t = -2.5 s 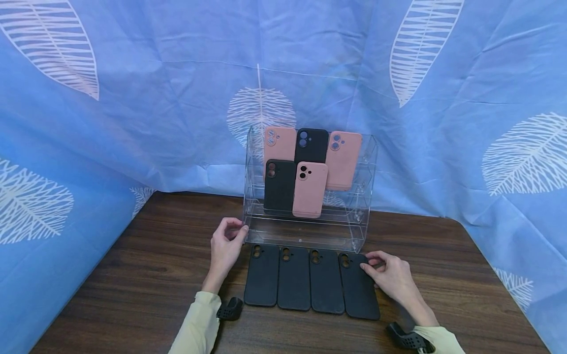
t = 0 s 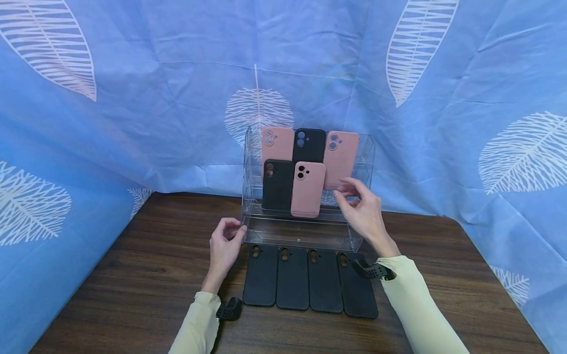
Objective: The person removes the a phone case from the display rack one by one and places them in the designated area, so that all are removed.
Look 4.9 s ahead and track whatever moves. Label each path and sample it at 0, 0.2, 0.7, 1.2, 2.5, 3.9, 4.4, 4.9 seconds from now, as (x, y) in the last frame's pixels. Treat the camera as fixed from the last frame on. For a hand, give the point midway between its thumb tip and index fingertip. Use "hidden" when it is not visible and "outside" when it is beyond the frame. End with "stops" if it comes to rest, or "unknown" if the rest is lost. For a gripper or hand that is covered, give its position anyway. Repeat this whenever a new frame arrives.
pink phone case: (307, 190) (307, 190) (307, 190) (308, 190) (309, 193) (320, 204) (324, 225) (330, 239)
right hand: (344, 186) (340, 182) (332, 176) (326, 173) (328, 180) (341, 184) (344, 203) (349, 215)

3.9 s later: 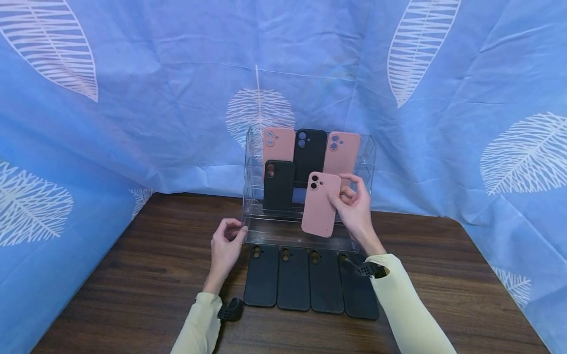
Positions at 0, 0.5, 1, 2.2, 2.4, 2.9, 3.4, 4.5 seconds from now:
pink phone case: (321, 205) (325, 225) (331, 239) (364, 260) (369, 264) (384, 271) (394, 277) (391, 287)
right hand: (342, 185) (345, 203) (350, 215) (380, 235) (385, 238) (399, 245) (408, 249) (401, 262)

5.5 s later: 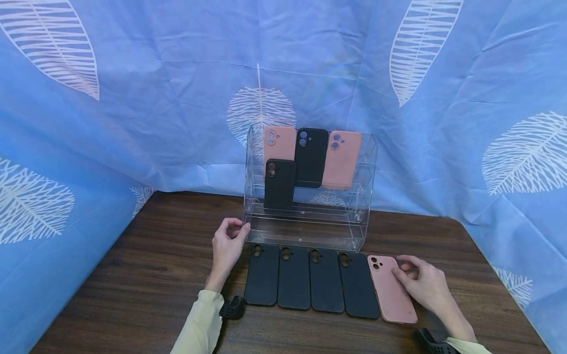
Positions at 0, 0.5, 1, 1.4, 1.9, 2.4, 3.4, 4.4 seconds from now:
right hand: (402, 264) (394, 249) (381, 234) (372, 225) (354, 208) (336, 195) (306, 173) (298, 172)

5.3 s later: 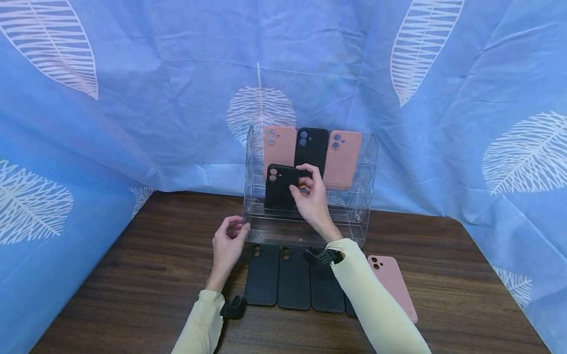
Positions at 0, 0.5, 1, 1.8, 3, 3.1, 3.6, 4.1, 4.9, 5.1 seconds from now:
black phone case: (282, 187) (287, 180) (294, 195) (312, 224) (341, 244) (344, 246) (366, 252) (388, 258) (414, 270) (420, 273)
right hand: (300, 176) (309, 168) (317, 174) (333, 202) (359, 220) (362, 221) (383, 226) (404, 232) (432, 242) (435, 245)

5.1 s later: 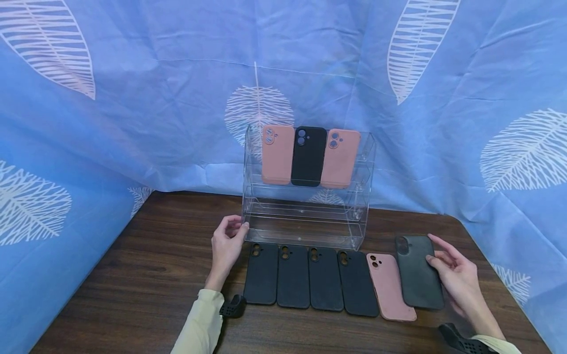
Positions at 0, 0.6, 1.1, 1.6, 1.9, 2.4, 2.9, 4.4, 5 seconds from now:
black phone case: (418, 271) (428, 278) (425, 287) stops
left hand: (251, 221) (251, 221) (251, 221) (252, 221) (252, 221) (252, 221) (251, 222) (251, 220) (247, 187)
right hand: (434, 243) (441, 250) (434, 260) (432, 268) (433, 267) (431, 260) (418, 252) (381, 211) (375, 198)

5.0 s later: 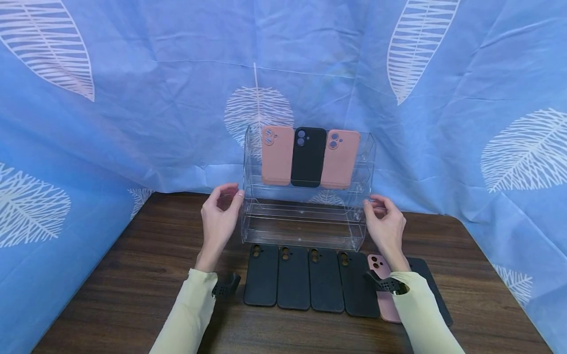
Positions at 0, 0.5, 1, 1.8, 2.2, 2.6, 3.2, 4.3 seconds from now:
pink phone case: (277, 155) (277, 155) (277, 155) (277, 155) (278, 155) (278, 154) (283, 142) (284, 207)
left hand: (247, 188) (265, 149) (274, 141) (273, 137) (274, 137) (274, 137) (273, 122) (278, 183)

